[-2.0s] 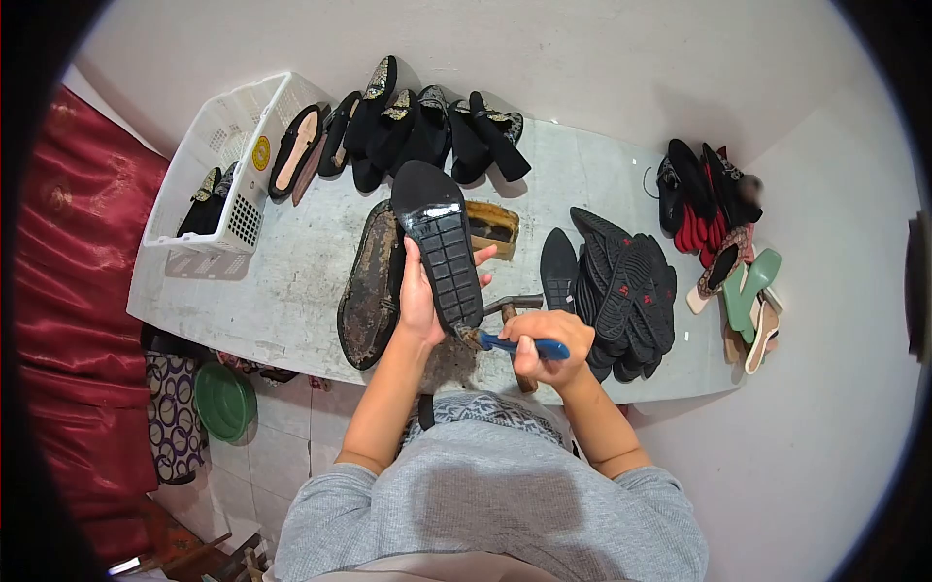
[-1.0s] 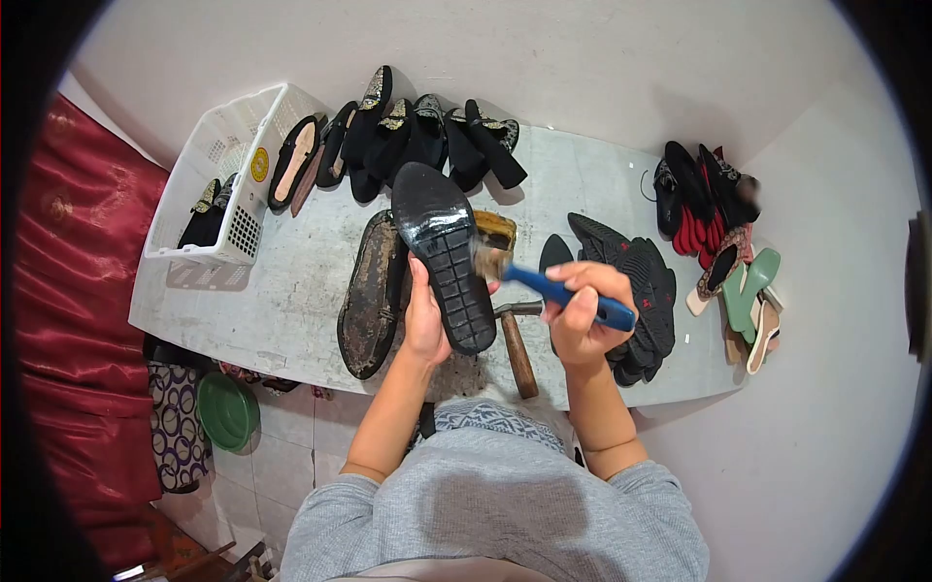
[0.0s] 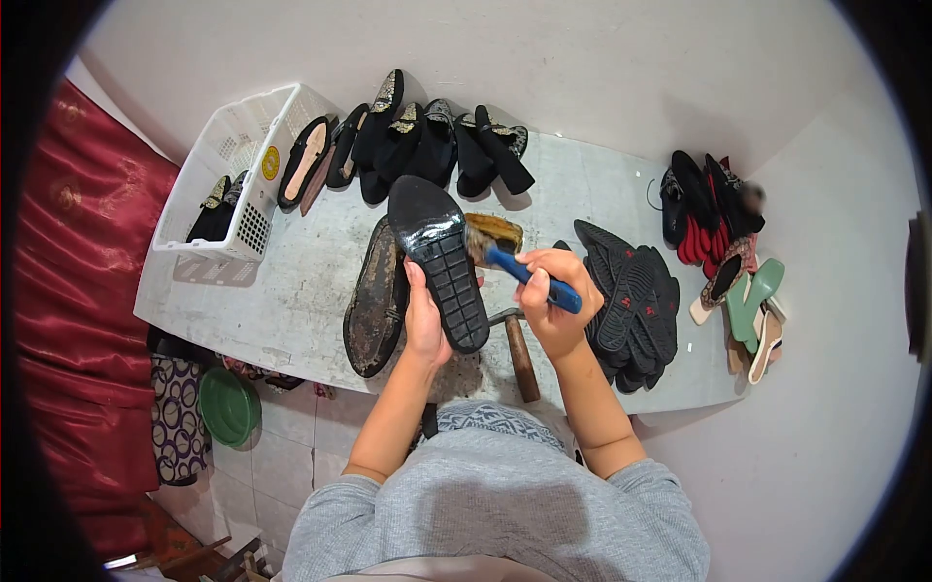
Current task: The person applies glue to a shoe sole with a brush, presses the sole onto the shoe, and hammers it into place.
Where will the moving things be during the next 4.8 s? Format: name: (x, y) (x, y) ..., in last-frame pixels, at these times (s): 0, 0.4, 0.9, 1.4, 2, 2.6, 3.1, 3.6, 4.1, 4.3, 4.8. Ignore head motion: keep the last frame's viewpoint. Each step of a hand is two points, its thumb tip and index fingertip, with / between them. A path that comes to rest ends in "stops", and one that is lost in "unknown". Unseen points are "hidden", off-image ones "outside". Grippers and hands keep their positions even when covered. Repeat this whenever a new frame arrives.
black rubber shoe sole: (438, 262) (434, 265) (427, 265) (424, 258) (430, 246) (420, 239) (416, 236) (422, 246) (432, 249) (435, 243) (412, 221)
blue-handled glue brush: (523, 272) (504, 274) (497, 282) (509, 301) (521, 321) (526, 338) (513, 347) (545, 321) (554, 315) (558, 276) (488, 329)
left hand: (404, 264)/(454, 248) (397, 261)/(449, 247) (386, 261)/(431, 241) (386, 250)/(435, 230) (390, 241)/(447, 226) (380, 239)/(439, 227) (373, 238)/(427, 222) (381, 237)/(428, 224) (393, 243)/(444, 235) (397, 243)/(450, 235) (378, 228)/(432, 216)
right hand: (524, 271)/(529, 265) (504, 275)/(509, 265) (506, 290)/(507, 279) (522, 316)/(524, 305) (532, 329)/(536, 325) (532, 340)/(537, 337) (516, 350)/(518, 347) (561, 314)/(555, 312) (573, 304)/(564, 305) (579, 294)/(570, 283) (497, 370)/(493, 351)

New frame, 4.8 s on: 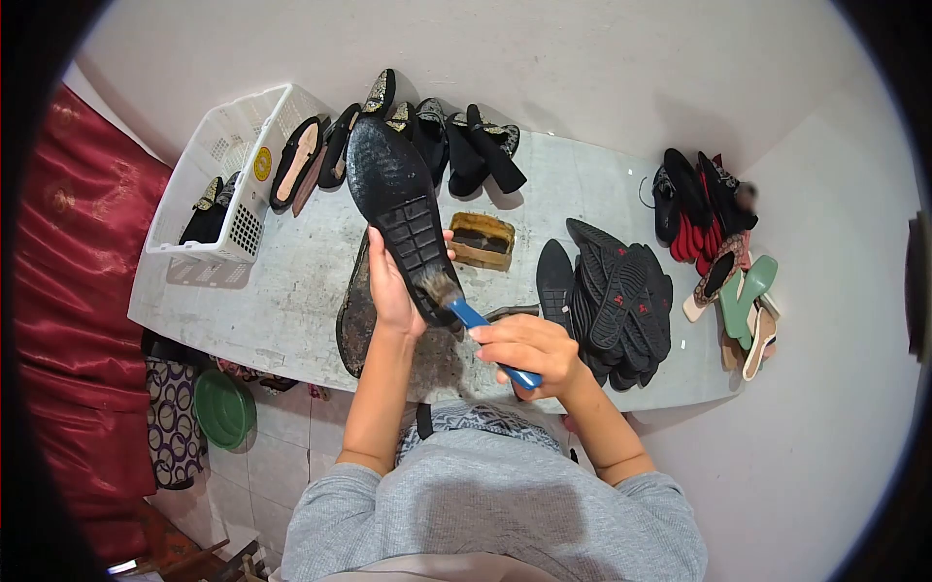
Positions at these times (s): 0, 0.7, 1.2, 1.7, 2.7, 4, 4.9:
black rubber shoe sole: (403, 221) (445, 278) (465, 284) (458, 246) (366, 287) (366, 297) (373, 298)
blue-handled glue brush: (481, 329) (515, 242) (504, 256) (501, 254) stops
left hand: (370, 229)/(424, 216) (408, 271)/(465, 265) (437, 274)/(455, 263) (434, 265)/(447, 259) (354, 286)/(357, 245) (352, 311)/(346, 272) (381, 232)/(392, 214)
right hand: (490, 369)/(486, 350) (509, 245)/(509, 236) (510, 256)/(517, 240) (481, 245)/(474, 226) (381, 316)/(403, 287) (377, 334)/(395, 308) (396, 228)/(399, 213)

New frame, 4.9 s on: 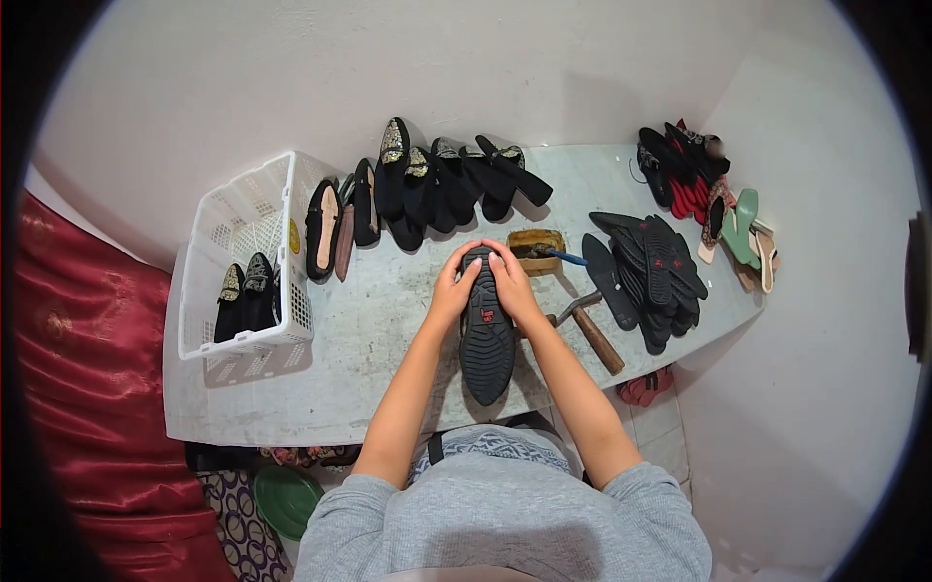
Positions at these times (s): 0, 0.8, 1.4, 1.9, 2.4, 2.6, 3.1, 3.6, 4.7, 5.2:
black rubber shoe sole: (486, 323) (486, 321) (485, 321) (486, 320) (488, 324) (488, 325) (491, 323) (491, 323) (488, 302) (486, 304)
wooden-handled hammer: (591, 332) (591, 332) (591, 332) (591, 332) (591, 332) (591, 332) (585, 323) (576, 327) (591, 274) (571, 275)
black shoe with worn underside: (486, 326) (486, 325) (485, 325) (486, 323) (488, 327) (488, 328) (492, 326) (492, 326) (488, 306) (486, 309)
left hand: (480, 262)/(480, 244) (478, 257)/(475, 242) (475, 254)/(473, 245) (480, 302)/(457, 273) (480, 301)/(461, 274) (480, 302)/(459, 274) (564, 345)/(560, 333) (589, 346)/(585, 338) (512, 315)/(484, 272) (506, 304)/(480, 267)
right hand: (492, 254)/(484, 241) (490, 253)/(484, 241) (487, 253)/(483, 242) (486, 285)/(498, 251) (487, 284)/(498, 250) (490, 283)/(498, 250) (588, 331)/(591, 316) (586, 343)/(598, 330) (592, 298)/(589, 283) (554, 288)/(555, 277)

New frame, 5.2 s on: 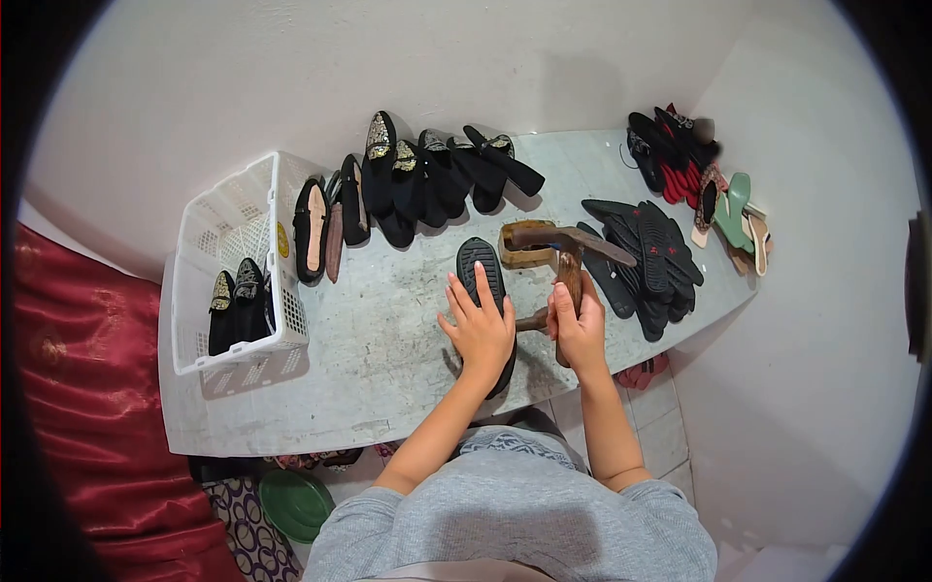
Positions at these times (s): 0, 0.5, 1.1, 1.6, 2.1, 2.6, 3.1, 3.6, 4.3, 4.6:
wooden-handled hammer: (569, 268) (539, 272) (516, 255) (501, 262) (527, 258) (531, 299) (539, 292) (565, 313) (564, 332) (535, 324)
left hand: (505, 301)/(477, 265) (502, 303)/(476, 266) (502, 311)/(475, 272) (503, 315)/(477, 274) (501, 314)/(477, 274) (506, 312)/(478, 272) (492, 312)/(479, 273) (494, 314)/(452, 275) (493, 309)/(454, 270) (491, 307)/(458, 271)
right hand: (556, 286)/(555, 273) (525, 287)/(533, 271) (506, 277)/(518, 263) (485, 276)/(500, 263) (512, 277)/(519, 276) (517, 314)/(525, 303) (528, 309)/(537, 307) (547, 320)/(548, 323) (537, 343)/(543, 327) (527, 343)/(536, 328)

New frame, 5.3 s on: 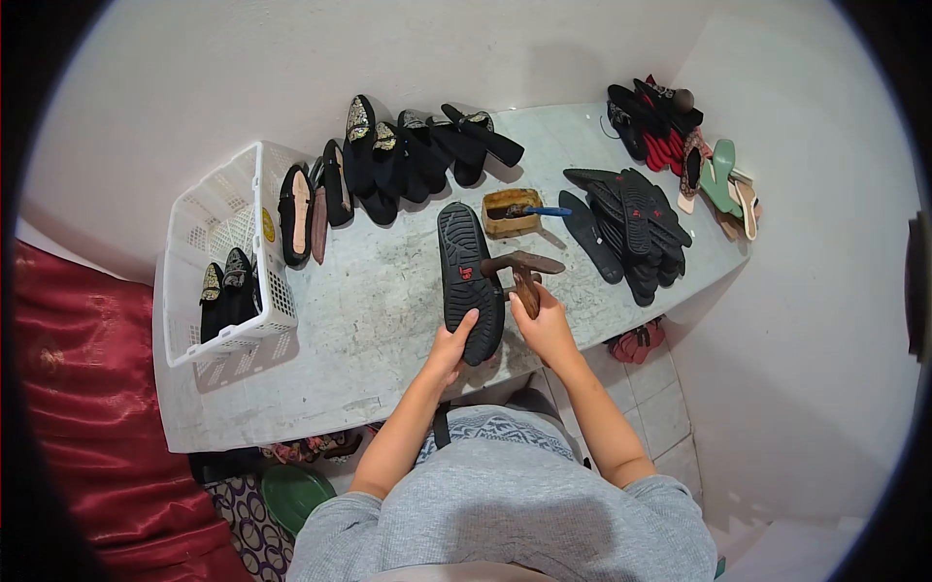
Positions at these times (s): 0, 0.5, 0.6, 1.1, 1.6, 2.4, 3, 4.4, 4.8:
wooden-handled hammer: (524, 281) (531, 325) (530, 338) (516, 355) (516, 350) (504, 324) (500, 287) (490, 238) (504, 271)
right hand: (514, 296)/(519, 292) (516, 341)/(530, 327) (516, 350)/(529, 337) (509, 374)/(517, 356) (515, 369)/(522, 355) (502, 342)/(511, 331) (491, 306)/(504, 297) (473, 256)/(490, 248) (491, 283)/(500, 266)

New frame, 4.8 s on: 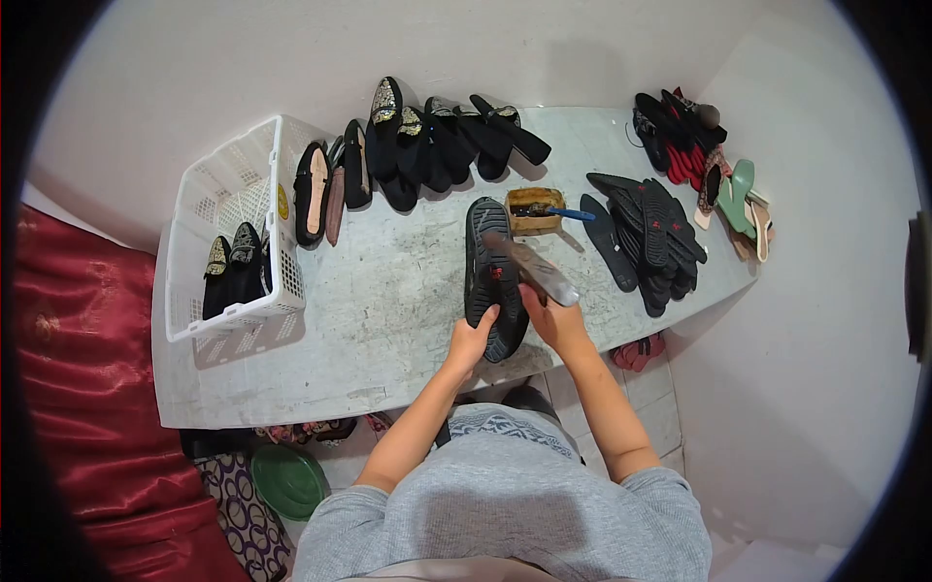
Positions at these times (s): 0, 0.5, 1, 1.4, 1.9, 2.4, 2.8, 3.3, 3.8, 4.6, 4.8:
wooden-handled hammer: (534, 274) (531, 301) (512, 324) (508, 337) (514, 311) (510, 277) (533, 248) (517, 220) (540, 286) (556, 296) (528, 294)
right hand: (520, 284)/(531, 267) (519, 316)/(532, 301) (513, 337)/(522, 324) (505, 347)/(517, 336) (507, 328)/(515, 313) (507, 296)/(511, 290) (512, 268)/(522, 261) (509, 233)/(519, 230) (522, 297)/(528, 282) (538, 312)/(542, 298) (525, 317)/(532, 307)

